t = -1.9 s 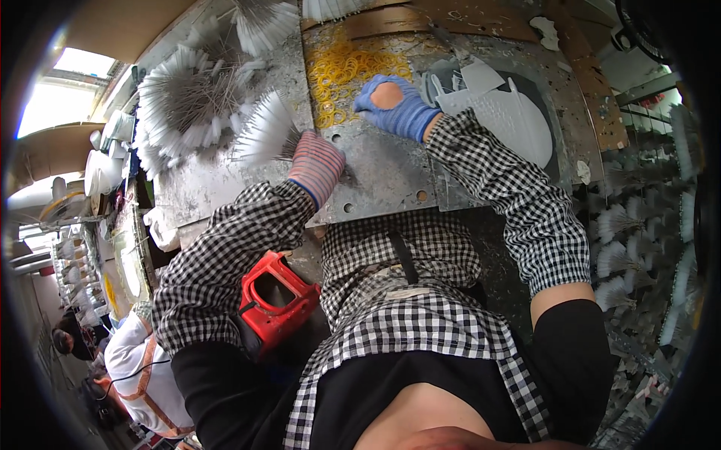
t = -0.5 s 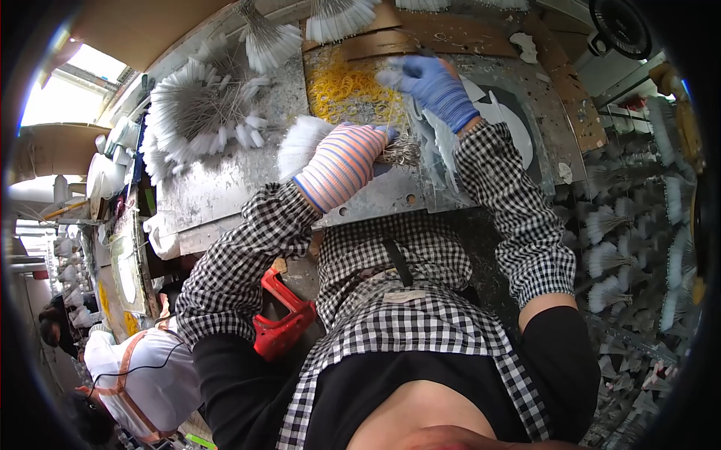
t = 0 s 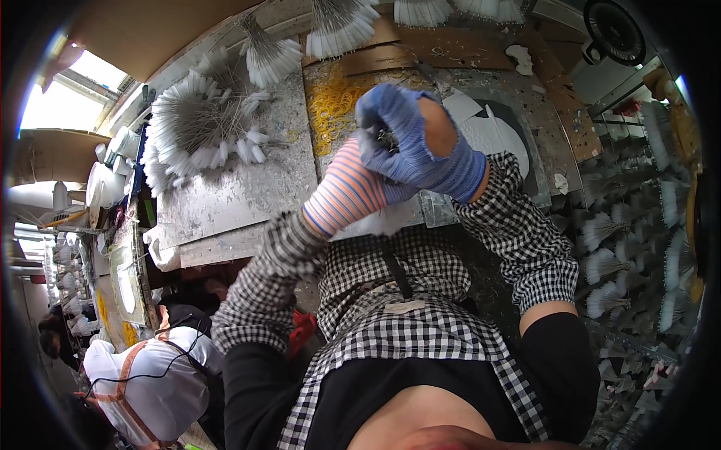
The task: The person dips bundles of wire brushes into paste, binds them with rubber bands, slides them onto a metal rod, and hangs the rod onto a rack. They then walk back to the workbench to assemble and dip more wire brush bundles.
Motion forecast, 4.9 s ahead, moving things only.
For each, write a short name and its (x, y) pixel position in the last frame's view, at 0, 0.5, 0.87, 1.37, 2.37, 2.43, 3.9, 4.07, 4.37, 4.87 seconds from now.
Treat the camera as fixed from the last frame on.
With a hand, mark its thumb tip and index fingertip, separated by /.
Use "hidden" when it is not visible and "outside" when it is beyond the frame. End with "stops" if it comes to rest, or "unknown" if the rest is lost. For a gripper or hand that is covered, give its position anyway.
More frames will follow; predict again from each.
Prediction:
bundle of white wire brushes: (377, 193) (366, 165) (360, 168) (356, 168) (436, 125) (440, 129) (363, 132) (370, 135) (372, 136) (385, 133)
yellow rubber band: hidden hidden hidden hidden hidden hidden hidden hidden (320, 107) (363, 80)
left hand: (399, 175)/(400, 149) (367, 181)/(379, 161) (386, 198)/(385, 184) (337, 187)/(358, 173) (456, 99)/(454, 89) (466, 104)/(463, 93) (370, 138)/(370, 111) (341, 124)/(359, 108) (358, 111)/(367, 106) (380, 108)/(383, 101)
right hand: (356, 152)/(339, 110) (505, 145)/(503, 120) (471, 165)/(467, 157) (460, 171)/(456, 165) (447, 148)/(452, 133) (452, 147)/(457, 132) (483, 145)/(485, 132) (475, 147)/(476, 134) (438, 161)/(436, 148) (421, 165)/(424, 154)

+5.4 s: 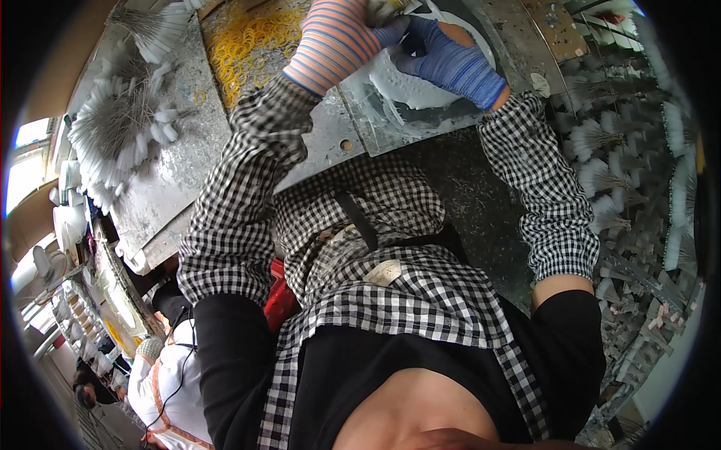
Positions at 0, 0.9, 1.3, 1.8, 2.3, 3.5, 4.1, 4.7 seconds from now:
bundle of white wire brushes: (377, 28) (390, 34) (260, 89) (304, 127) (278, 122) (405, 44) (410, 47) (390, 28)
yellow rubber band: (389, 6) (416, 35) (363, 35) (280, 49) (193, 81) (442, 59) (444, 62) (419, 34)
left hand: (407, 20)/outside (401, 37)/(409, 6) (228, 107)/(253, 67) (268, 149)/(298, 118) (277, 108)/(288, 73) (425, 43)/(450, 30) (424, 47)/(443, 36) (407, 49)/(419, 11)
right hand: (394, 62)/(402, 38) (398, 64)/(400, 44) (508, 94)/(516, 79) (435, 116)/(437, 96) (316, 122)/(303, 99) (414, 62)/(416, 44) (412, 66)/(412, 52) (418, 65)/(422, 48)

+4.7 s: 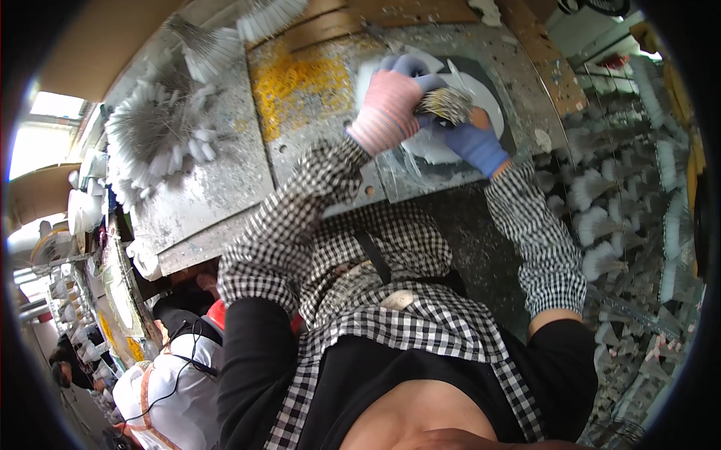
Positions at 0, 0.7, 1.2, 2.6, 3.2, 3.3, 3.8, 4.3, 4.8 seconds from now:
bundle of white wire brushes: (417, 96) (325, 162) (302, 165) (254, 191) (372, 120) (380, 112) (409, 106) (438, 106) (420, 92)
yellow rubber band: (437, 101) hidden hidden (204, 248) hidden hidden hidden hidden hidden
left hand: (428, 112)/(439, 83) (337, 191)/(344, 178) (294, 191)/(306, 174) (208, 221)/(222, 192) (388, 68)/(371, 41) (393, 57)/(375, 32) (442, 69)/(439, 29) (436, 102)/(455, 91) (436, 103)/(452, 75)
right hand: (435, 125)/(439, 111) (444, 214)/(448, 207) (423, 228)/(426, 221) (409, 248)/(410, 239) (410, 163)/(413, 149) (397, 146)/(400, 134) (420, 109)/(428, 97) (422, 113)/(429, 102) (425, 120)/(431, 111)

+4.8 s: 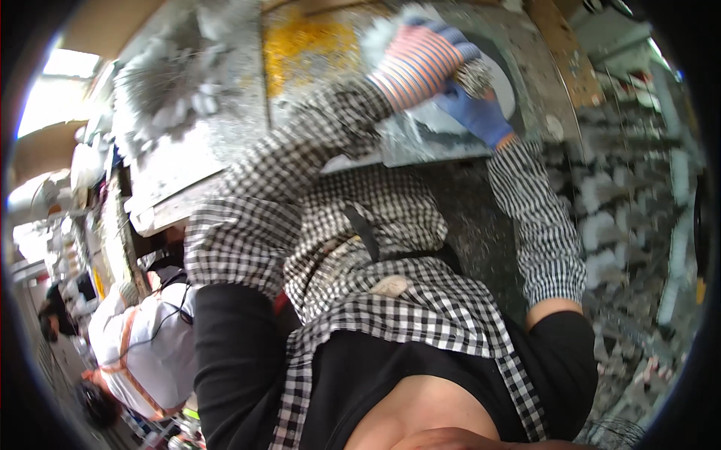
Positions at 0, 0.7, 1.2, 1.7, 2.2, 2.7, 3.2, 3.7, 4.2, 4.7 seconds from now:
bundle of white wire brushes: (439, 62) (323, 188) (126, 134) (115, 46) (101, 30) (91, 42) (121, 15) outside outside hidden
bundle of white wire brushes: (220, 13) (220, 13) (220, 13) (193, 3) (174, 3) outside (168, 0) outside outside outside
yellow rubber band: hidden (250, 177) (106, 112) hidden hidden hidden hidden hidden hidden hidden
left hand: (454, 75)/(473, 49) (253, 163)/(296, 137) (113, 96)/(113, 88) (118, 20)/(121, 23) (108, 8)/(107, 12) (102, 14)/(103, 18) outside/(125, 5) outside outside unknown
right hand: (439, 94)/(445, 86) (467, 198)/(473, 183) outside outside unknown

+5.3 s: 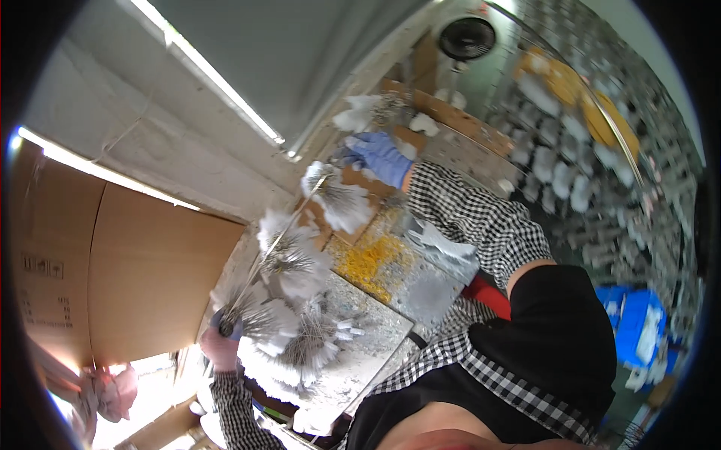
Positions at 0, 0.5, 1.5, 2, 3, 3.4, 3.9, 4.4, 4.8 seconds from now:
bundle of white wire brushes: (257, 324) (342, 381) (677, 298) hidden hidden hidden hidden hidden hidden
bundle of white wire brushes: (239, 304) (344, 351) (684, 291) hidden hidden hidden hidden hidden hidden
bundle of white wire brushes: (291, 256) (417, 321) (660, 320) (670, 350) hidden hidden hidden hidden hidden
bundle of white wire brushes: (336, 197) (497, 277) (649, 355) (655, 381) hidden hidden hidden hidden hidden
bundle of white wire brushes: (374, 115) (583, 244) (649, 387) hidden hidden hidden hidden hidden hidden
long thin metal rod: (293, 219) (473, 259) (667, 345) hidden hidden hidden hidden hidden hidden
left hand: (239, 321)/(224, 310) (280, 329)/(271, 310) (668, 275)/(677, 266) unknown
right hand: (350, 142)/(343, 148) (559, 236)/(545, 229) (660, 378)/(661, 373) unknown

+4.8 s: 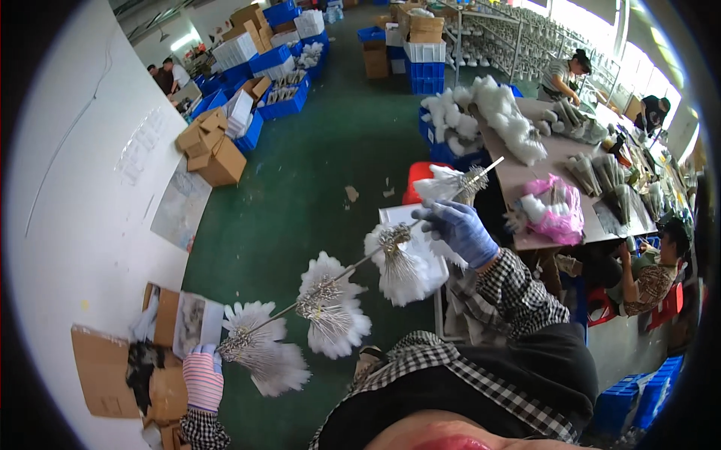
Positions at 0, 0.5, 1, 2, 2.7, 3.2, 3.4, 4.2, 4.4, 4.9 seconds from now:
bundle of white wire brushes: (266, 360) (228, 128) (245, 65) (256, 38) (289, 17) (307, 5) outside outside outside outside
bundle of white wire brushes: (250, 328) (230, 114) (249, 58) (261, 33) (292, 15) (310, 3) outside outside outside outside
bundle of white wire brushes: (330, 306) (270, 115) (271, 58) (269, 31) (298, 16) (317, 4) outside outside outside outside
bundle of white wire brushes: (400, 262) (311, 101) (292, 48) (272, 26) (303, 12) (324, 1) outside outside outside outside
bundle of white wire brushes: (451, 191) (351, 71) (308, 34) (272, 23) (304, 9) outside outside outside outside outside
long thin metal rod: (360, 263) (292, 100) (284, 48) (270, 26) (301, 13) (322, 2) outside outside outside outside
left hand: (216, 361)/(212, 349) (207, 143)/(208, 140) (238, 66)/(239, 64) (251, 30)/(253, 29) (285, 17)/(288, 16) (302, 5)/(304, 3) outside outside outside outside
right hand: (440, 206)/(425, 206) (343, 77)/(340, 80) (327, 35)/(327, 38) (298, 15)/(300, 17) (318, 8)/(320, 9) outside outside outside outside outside

